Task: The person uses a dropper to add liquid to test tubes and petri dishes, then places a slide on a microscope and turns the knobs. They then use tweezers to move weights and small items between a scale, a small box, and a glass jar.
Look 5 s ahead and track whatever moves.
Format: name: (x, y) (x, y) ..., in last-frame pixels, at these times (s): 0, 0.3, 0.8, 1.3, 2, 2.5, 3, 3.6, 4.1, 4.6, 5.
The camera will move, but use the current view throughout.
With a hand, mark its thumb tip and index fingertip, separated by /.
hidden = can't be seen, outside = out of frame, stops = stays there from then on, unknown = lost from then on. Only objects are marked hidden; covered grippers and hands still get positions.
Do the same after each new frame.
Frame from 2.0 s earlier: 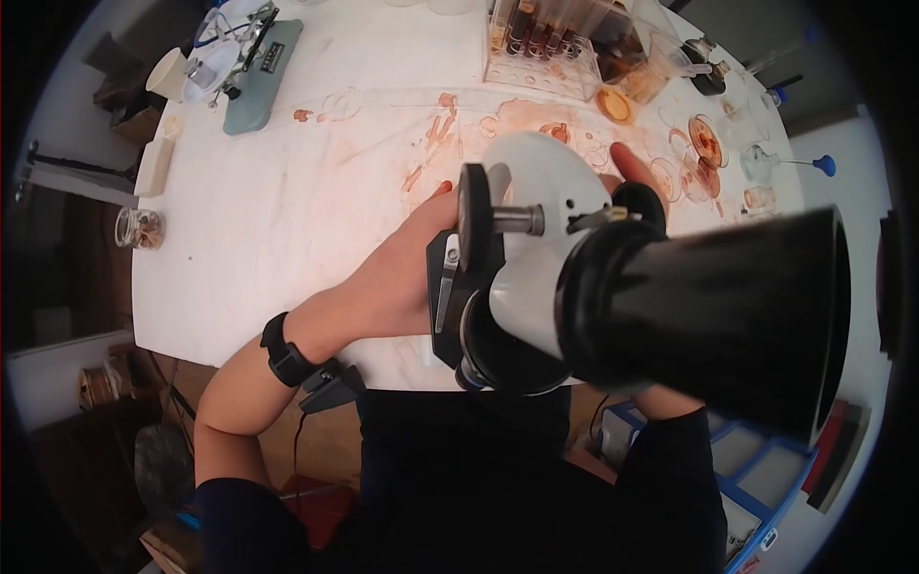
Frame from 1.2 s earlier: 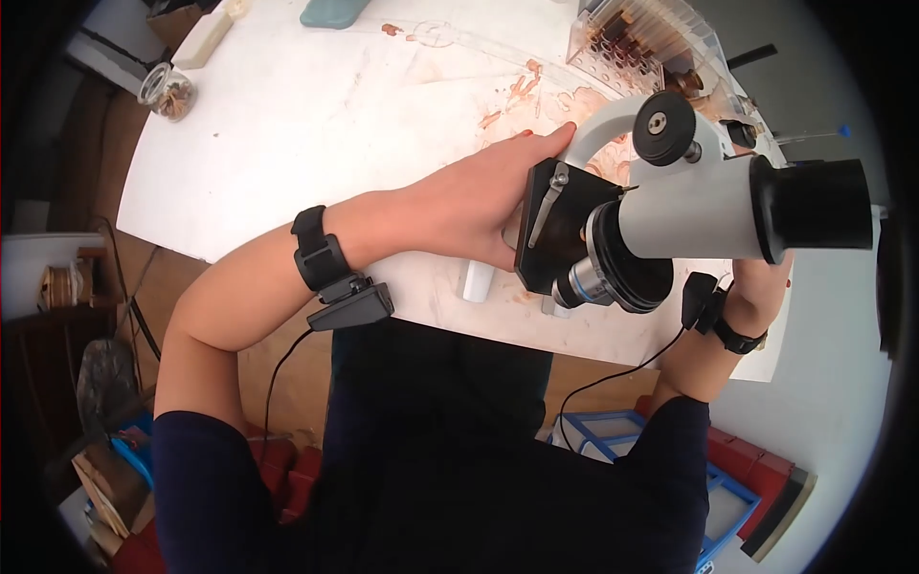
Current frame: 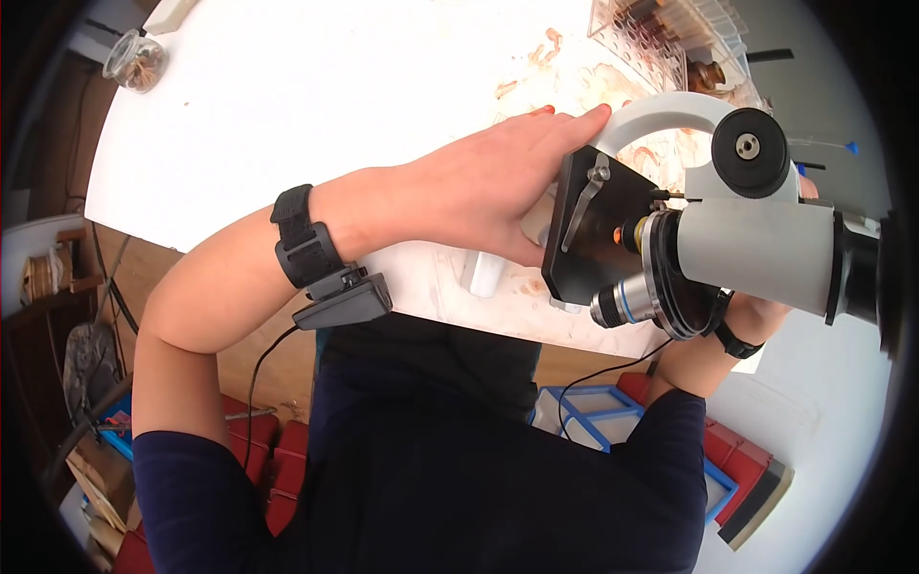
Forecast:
white and black microscope: (675, 237) (670, 230) (664, 232) (662, 246) (667, 260) (667, 271) (669, 275) stops
left hand: (549, 244)/(610, 105) (552, 245)/(604, 109) (570, 252)/(622, 116) (551, 245)/(606, 119) (517, 238)/(523, 197) (518, 238)/(526, 210) (525, 252)/(543, 219) (521, 254)/(546, 201) (516, 248)/(550, 207) (521, 246)/(544, 211) (517, 234)/(545, 226)
right hand: (784, 240)/(779, 173) (750, 222)/(758, 160) (736, 219)/(754, 182) (717, 262)/(759, 177) (724, 269)/(761, 178) (716, 291)/(738, 191) (730, 292)/(741, 196) (719, 286)/(734, 198) (721, 296)/(734, 209) (722, 285)/(730, 196) (716, 293)/(728, 203)

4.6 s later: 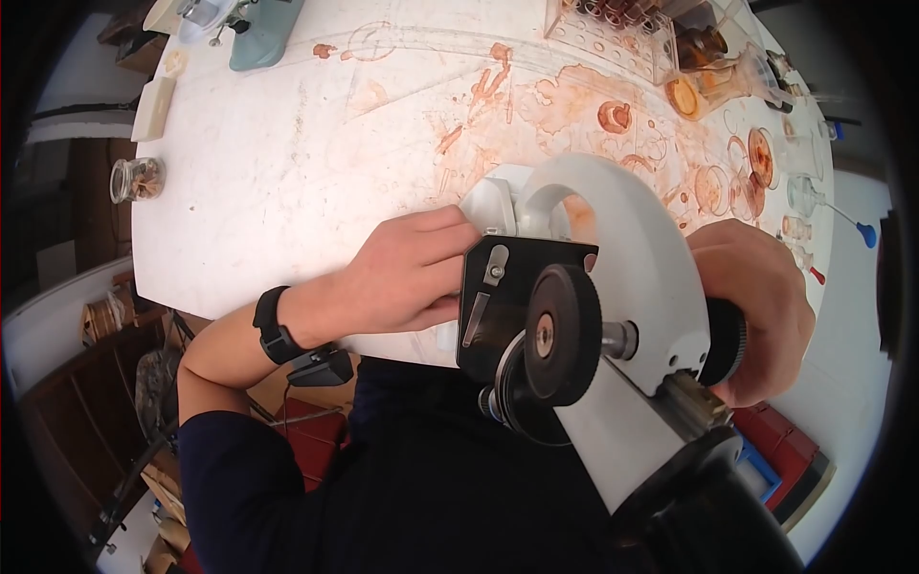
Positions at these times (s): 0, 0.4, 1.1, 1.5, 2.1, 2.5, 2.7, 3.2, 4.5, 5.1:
white and black microscope: (603, 352) (602, 350) (603, 351) (603, 348) (600, 348) (595, 345) (582, 336) (569, 327) (565, 333) (561, 331)
left hand: (466, 305)/(479, 275) (461, 294)/(481, 289) (453, 296)/(460, 280) (454, 291)/(467, 281) (449, 293)/(467, 283) (454, 293)/(469, 286) (457, 299)/(465, 289) (458, 294)/(473, 287) (465, 301)/(482, 291) (465, 298)/(479, 291)
right hand: (656, 365)/(660, 271) (647, 373)/(658, 278) (644, 371)/(649, 268) (649, 368)/(654, 261) (650, 362)/(654, 258) (654, 372)/(654, 267) (616, 375)/(652, 259) (634, 365)/(678, 276) (618, 365)/(674, 271) (621, 369)/(661, 270)

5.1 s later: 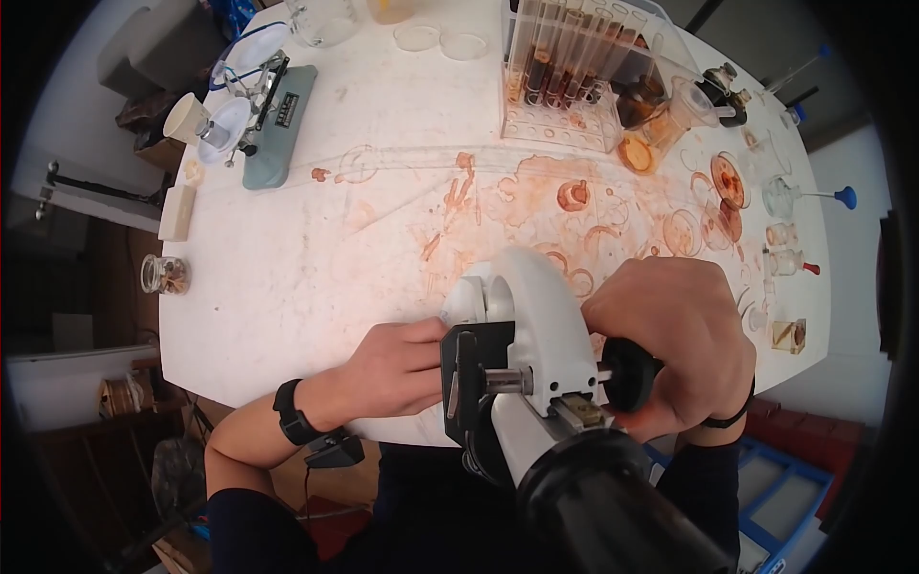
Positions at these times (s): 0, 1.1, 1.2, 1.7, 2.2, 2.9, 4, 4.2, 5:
right hand: (578, 413)/(591, 324) (575, 423)/(594, 319) (573, 424)/(592, 319) (573, 422)/(588, 322) (562, 424)/(593, 322) (563, 421)/(588, 320) (584, 401)/(604, 326) (582, 398)/(601, 322) (597, 385)/(604, 309)

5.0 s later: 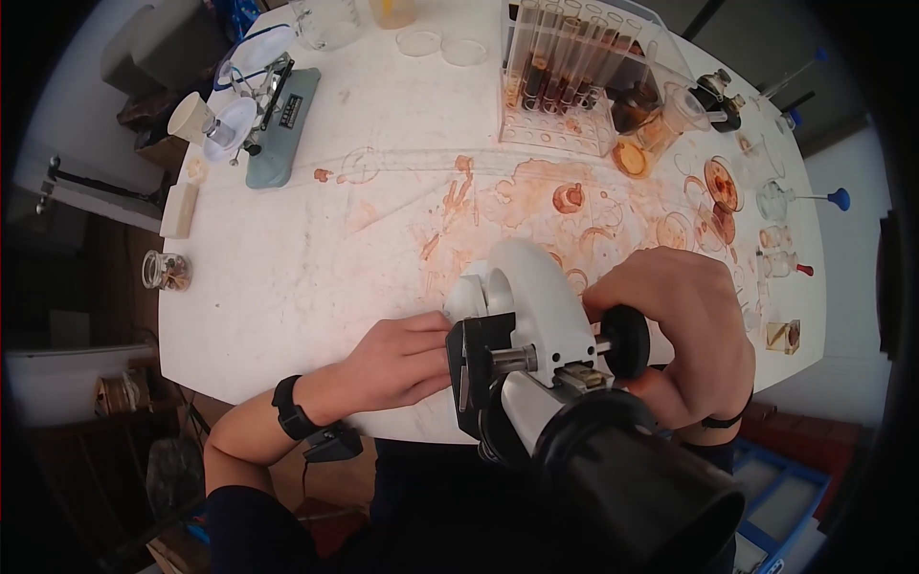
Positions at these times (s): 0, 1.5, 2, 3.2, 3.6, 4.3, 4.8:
white and black microscope: (537, 377) (526, 374) (523, 373) (546, 375) (547, 371) (535, 358) (522, 344)
left hand: (458, 369)/(472, 358) (463, 381)/(474, 356) (464, 372)/(489, 358) (467, 380)/(480, 367) (469, 381)/(480, 367) (469, 380)/(493, 357) (479, 392)/(472, 346)
right hand: (593, 374)/(599, 301) (581, 430)/(586, 309) (594, 427)/(591, 303) (609, 435)/(608, 314) (589, 406)/(612, 304) (592, 404)/(618, 311) (625, 376)/(606, 303)

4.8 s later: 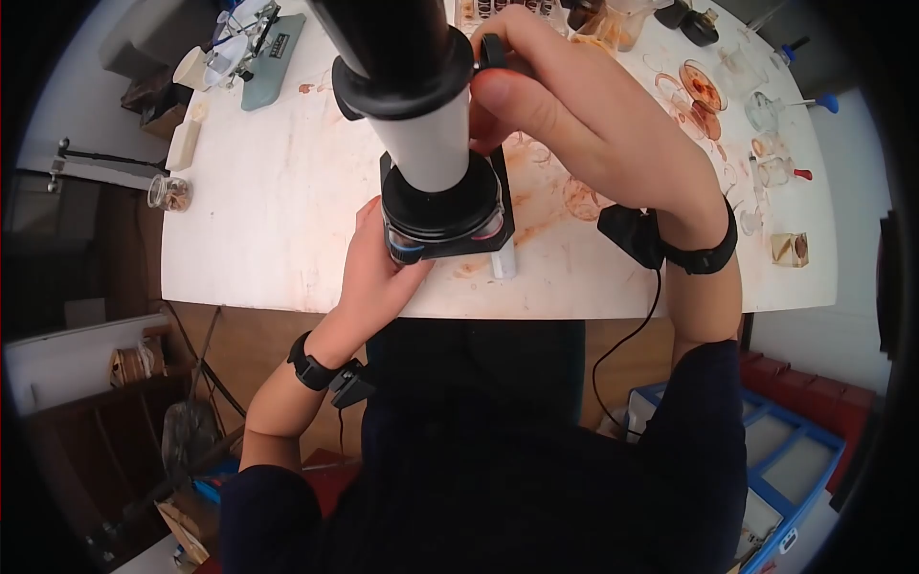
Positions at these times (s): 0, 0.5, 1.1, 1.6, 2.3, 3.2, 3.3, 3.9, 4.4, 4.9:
white and black microscope: (438, 165) (429, 158) (427, 162) (426, 167) (420, 172) (439, 161) (441, 157) (440, 162) (444, 154) (453, 160)
left hand: (428, 258)/(418, 208) (427, 222)/(411, 183) (435, 219)/(414, 190) (445, 229)/(432, 195) (439, 223)/(427, 195) (441, 213)/(433, 172) (441, 212)/(431, 172) (448, 236)/(424, 189) (449, 232)/(418, 191) (433, 224)/(425, 185)
right hand: (466, 89)/(483, 81) (473, 79)/(488, 75) (479, 87)/(490, 79) (496, 132)/(485, 105) (461, 95)/(456, 61) (485, 87)/(487, 83) (483, 88)/(484, 80) (474, 81)/(487, 82) (480, 89)/(462, 62) (475, 104)/(480, 70)

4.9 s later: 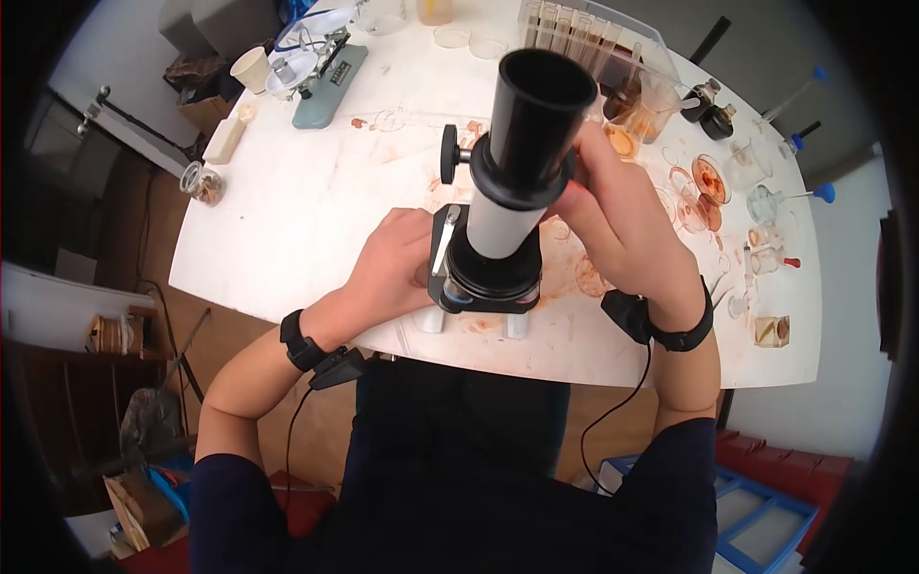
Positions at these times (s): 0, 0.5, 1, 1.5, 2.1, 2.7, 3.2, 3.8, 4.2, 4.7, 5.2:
white and black microscope: (500, 230) (502, 229) (505, 241) (517, 252) (551, 318) (554, 302) (564, 304) (566, 305) (571, 307) stops
left hand: (461, 283)/(463, 246) (454, 279)/(466, 248) (454, 289)/(470, 238) (461, 299)/(461, 239) (450, 307)/(446, 258) (460, 292)/(455, 249) (459, 285)/(459, 250) (465, 284)/(463, 253) (466, 291)/(456, 254) (468, 290)/(458, 254) (471, 288)/(471, 248)
right hand: (541, 188)/(545, 158) (533, 214)/(548, 161) (530, 231)/(548, 158) (533, 252)/(547, 163) unknown

